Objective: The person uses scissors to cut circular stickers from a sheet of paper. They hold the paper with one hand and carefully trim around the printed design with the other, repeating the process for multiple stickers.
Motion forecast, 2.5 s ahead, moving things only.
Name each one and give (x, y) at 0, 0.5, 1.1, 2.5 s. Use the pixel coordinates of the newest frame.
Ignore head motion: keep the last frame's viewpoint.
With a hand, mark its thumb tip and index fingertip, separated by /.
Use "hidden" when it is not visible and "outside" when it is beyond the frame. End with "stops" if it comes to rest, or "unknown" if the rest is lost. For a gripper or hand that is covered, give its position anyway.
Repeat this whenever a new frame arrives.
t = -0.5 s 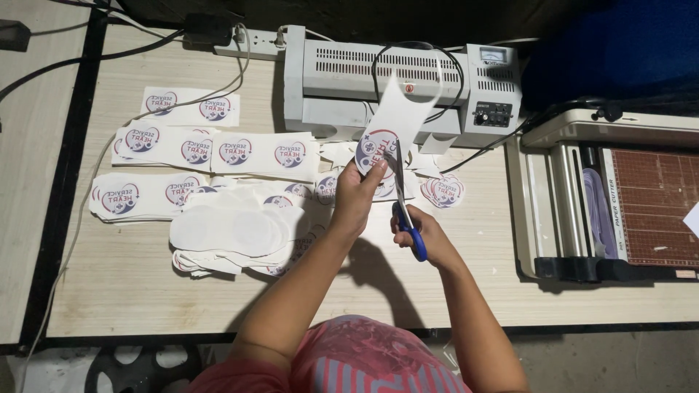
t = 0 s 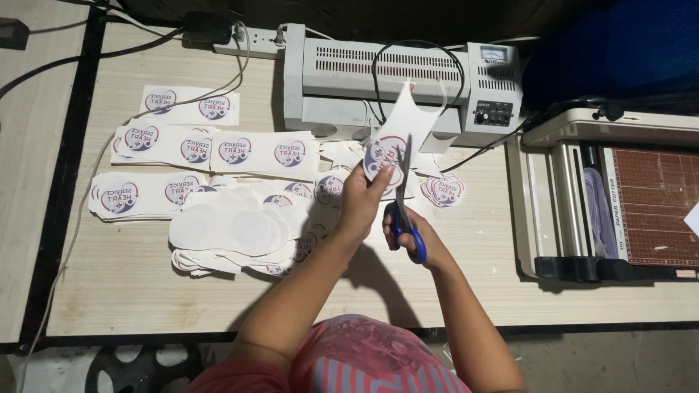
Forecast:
left hand: (388, 167)/(391, 163) (398, 172)/(398, 174) (396, 176)/(397, 169) (368, 161)/(370, 169)
right hand: (401, 242)/(386, 222) (411, 235)/(382, 222) (404, 233)/(389, 219) (402, 235)/(404, 222)

